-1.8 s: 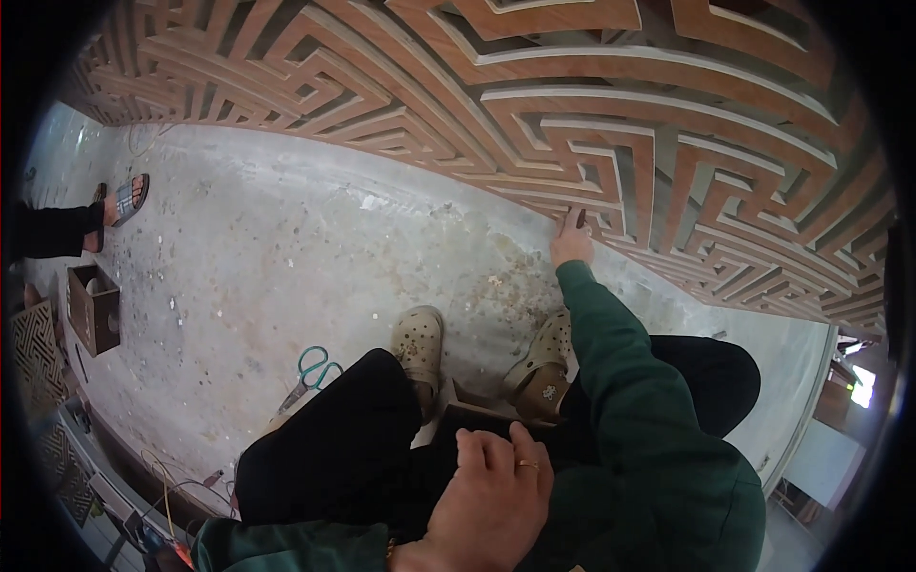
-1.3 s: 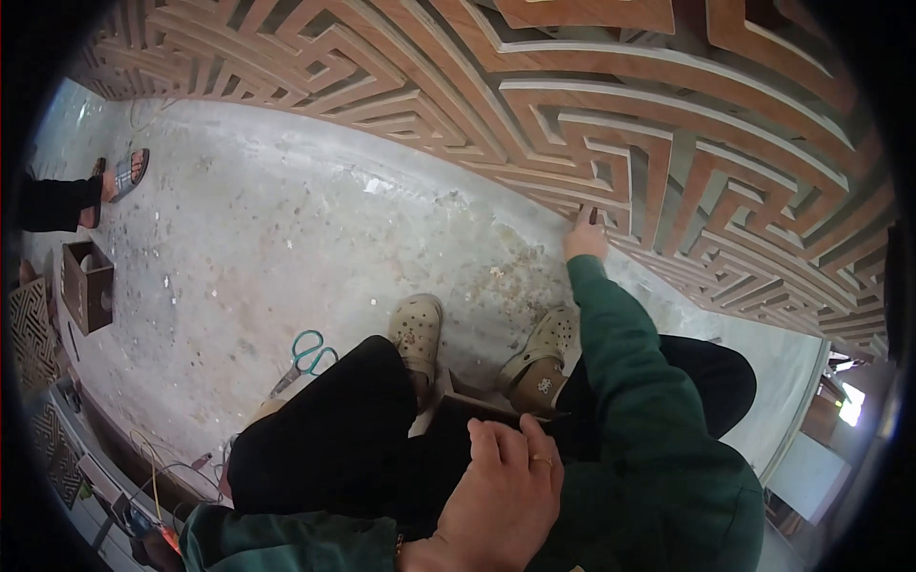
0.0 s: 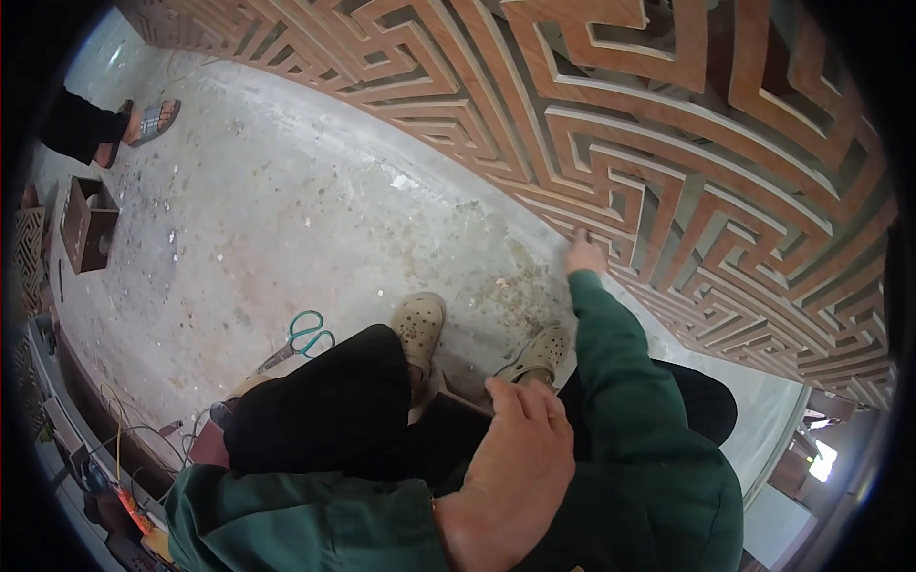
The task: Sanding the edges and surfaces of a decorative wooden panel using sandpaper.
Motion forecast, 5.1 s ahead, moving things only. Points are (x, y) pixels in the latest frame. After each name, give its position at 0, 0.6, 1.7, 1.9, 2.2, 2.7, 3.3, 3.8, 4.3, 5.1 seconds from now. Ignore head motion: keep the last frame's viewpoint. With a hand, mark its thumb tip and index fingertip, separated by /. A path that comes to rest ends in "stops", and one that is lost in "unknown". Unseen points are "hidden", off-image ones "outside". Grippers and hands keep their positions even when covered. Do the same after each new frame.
small folded piece of sandpaper: (587, 236) (608, 246) (597, 238) (581, 231) (568, 230) (560, 225) (548, 221) (549, 222) (552, 220) (543, 224)
left hand: (530, 450)/(539, 405) (533, 459)/(544, 413) (526, 460)/(540, 418) (532, 453)/(544, 413) (526, 463)/(541, 423) (521, 456)/(522, 414) (523, 466)/(532, 417) (518, 465)/(523, 420) (536, 449)/(532, 407) (522, 479)/(534, 422)
right hand: (572, 245)/(583, 225) (591, 257)/(604, 237) (580, 245)/(586, 236) (573, 239)/(577, 229) (556, 235)/(566, 220) (546, 234)/(556, 219) (540, 224)/(549, 211) (536, 231)/(549, 213) (543, 226)/(550, 215) (543, 220)/(549, 211)

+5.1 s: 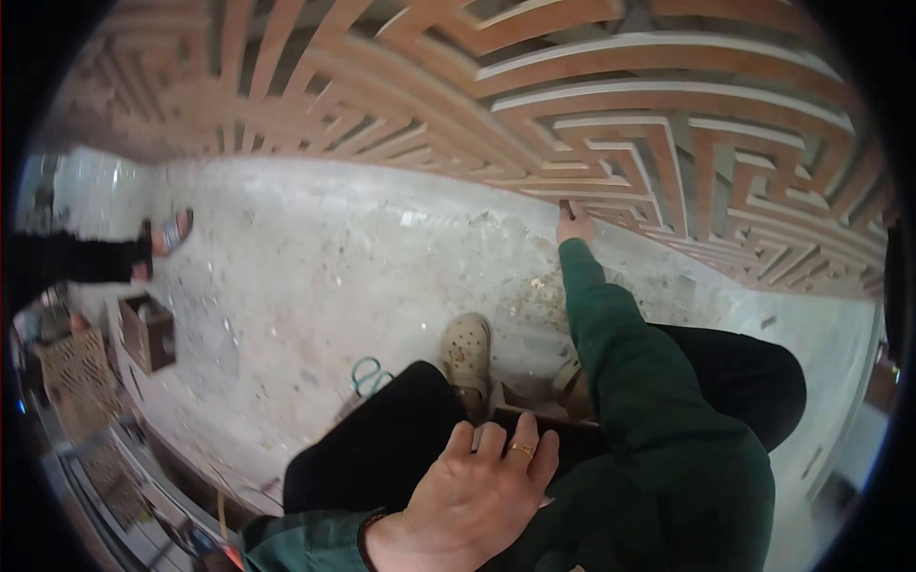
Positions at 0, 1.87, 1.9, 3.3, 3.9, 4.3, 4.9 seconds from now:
small folded piece of sandpaper: (565, 207) (603, 226) (603, 225) (604, 221) (599, 219) (587, 219) (585, 215)
left hand: (540, 500)/(546, 443) (548, 466)/(547, 405) (546, 467)/(546, 406) (558, 489)/(562, 427) (554, 479)/(560, 416) (549, 479)/(552, 416) (537, 474)/(537, 409)
right hand: (564, 204)/(567, 193) (593, 238)/(597, 217) (592, 237)/(597, 216) (592, 230)/(595, 214) (588, 225)/(589, 211) stops

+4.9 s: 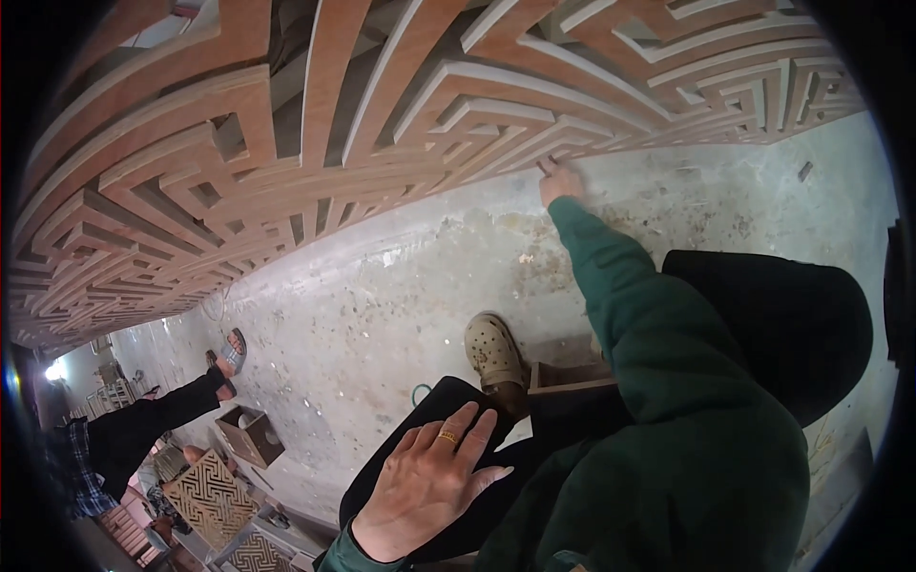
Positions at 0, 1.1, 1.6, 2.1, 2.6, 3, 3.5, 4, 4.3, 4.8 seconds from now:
small folded piece of sandpaper: (547, 163) (560, 157) (551, 165) (549, 166) (536, 172) (562, 161) (537, 168) (542, 169) (540, 165) (569, 187)
left hand: (504, 475)/(485, 415) (501, 450)/(479, 392) (501, 457)/(478, 401) (509, 454)/(491, 398) (511, 465)/(493, 408) (500, 450)/(479, 394) (516, 451)/(499, 398) (504, 440)/(487, 389) (515, 426)/(498, 375) (503, 420)/(481, 372)
right hand: (551, 177)/(544, 160) (556, 169)/(555, 161) (545, 183)/(539, 164) (548, 181)/(537, 164) (533, 170)/(526, 159) (557, 174)/(552, 166) (540, 177)/(533, 164) (536, 184)/(532, 167) (538, 177)/(530, 167) (577, 197)/(581, 187)

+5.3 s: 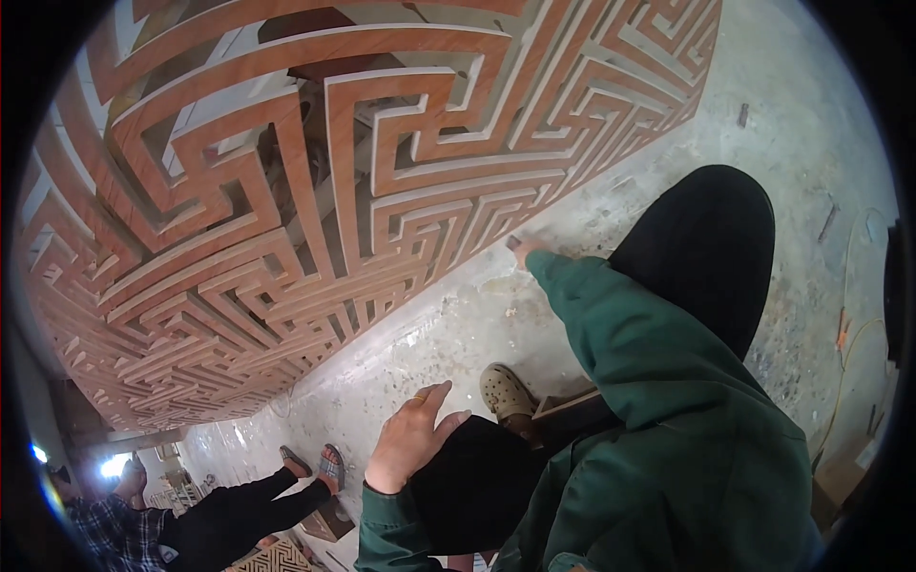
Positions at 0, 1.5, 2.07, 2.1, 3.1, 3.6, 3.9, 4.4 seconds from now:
small folded piece of sandpaper: (514, 243) (473, 208) (472, 214) (473, 201) (481, 201) (477, 201) (464, 231) (470, 217)
left hand: (465, 416)/(447, 386) (484, 468)/(466, 432) (487, 459)/(466, 421) (488, 461)/(466, 423) (475, 449)/(462, 423) (476, 444)/(466, 421) (463, 439)/(456, 420) (467, 442)/(456, 422)
right hand: (511, 237)/(520, 236) (494, 215)/(469, 203) (480, 223)/(467, 207) (482, 220)/(471, 205) (492, 218)/(473, 197) (489, 216)/(478, 201) (472, 235)/(465, 222) (478, 225)/(471, 210)

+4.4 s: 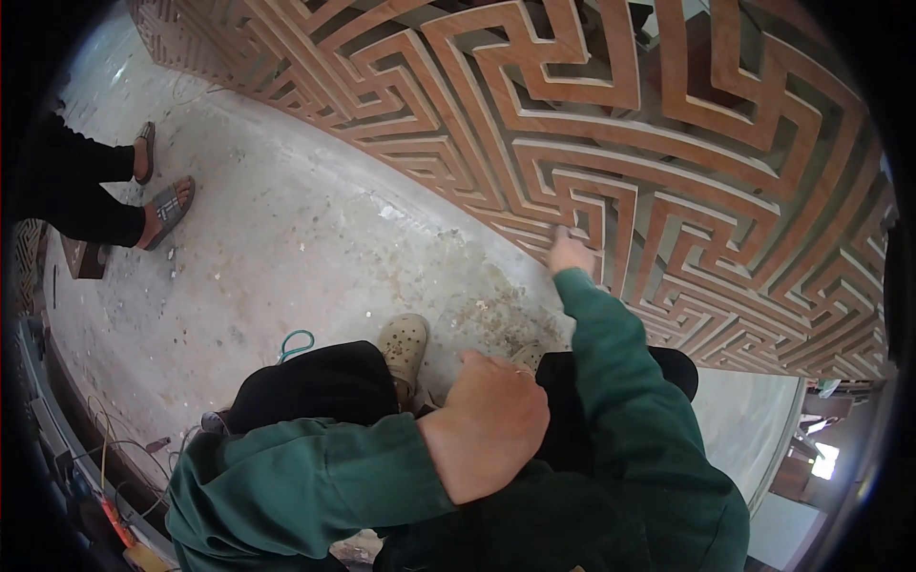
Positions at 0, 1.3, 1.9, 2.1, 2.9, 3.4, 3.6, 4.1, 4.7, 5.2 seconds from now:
small folded piece of sandpaper: (561, 233) (550, 230) (543, 227) (490, 216) (487, 219) (497, 219) (496, 220) (479, 216) (518, 221) (565, 236)
left hand: (515, 429)/(512, 398) (506, 441)/(509, 400) (508, 427)/(499, 385) (507, 413)/(497, 373) (518, 416)/(504, 375) (524, 442)/(506, 396) (540, 431)/(524, 390) (516, 427)/(508, 386) (517, 444)/(510, 406) (518, 437)/(518, 395)
right hand: (560, 245)/(566, 231) (544, 244)/(549, 229) (534, 244)/(542, 224) (490, 226)/(495, 217) (490, 228)/(491, 218) (499, 229)/(500, 217) (499, 228)/(500, 220) (478, 228)/(484, 218) (517, 232)/(522, 222) (561, 250)/(563, 231)

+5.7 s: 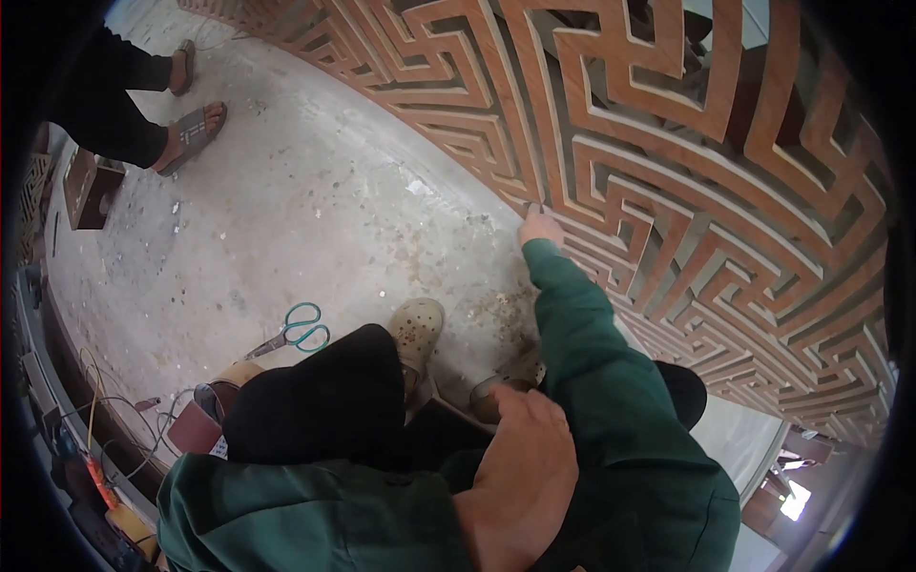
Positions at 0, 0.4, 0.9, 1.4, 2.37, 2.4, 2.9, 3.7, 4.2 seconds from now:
small folded piece of sandpaper: (535, 209) (616, 243) (591, 237) (527, 208) (618, 246) (622, 256) (516, 175) (503, 209) (508, 211)
left hand: (536, 460)/(534, 417) (534, 465)/(540, 427) (544, 456)/(544, 424) (530, 458)/(531, 412) (642, 322)/(588, 293) (647, 309)/(602, 288) (519, 172)/(504, 187) (490, 227)/(503, 201) (504, 229)/(510, 202)
right hand: (535, 220)/(537, 214) (605, 253)/(614, 240) (587, 250)/(593, 234) (524, 218)/(532, 212) (606, 287)/(611, 235) (601, 283)/(612, 232) (607, 260)/(622, 191) (515, 309)/(505, 300) (525, 311)/(513, 302)

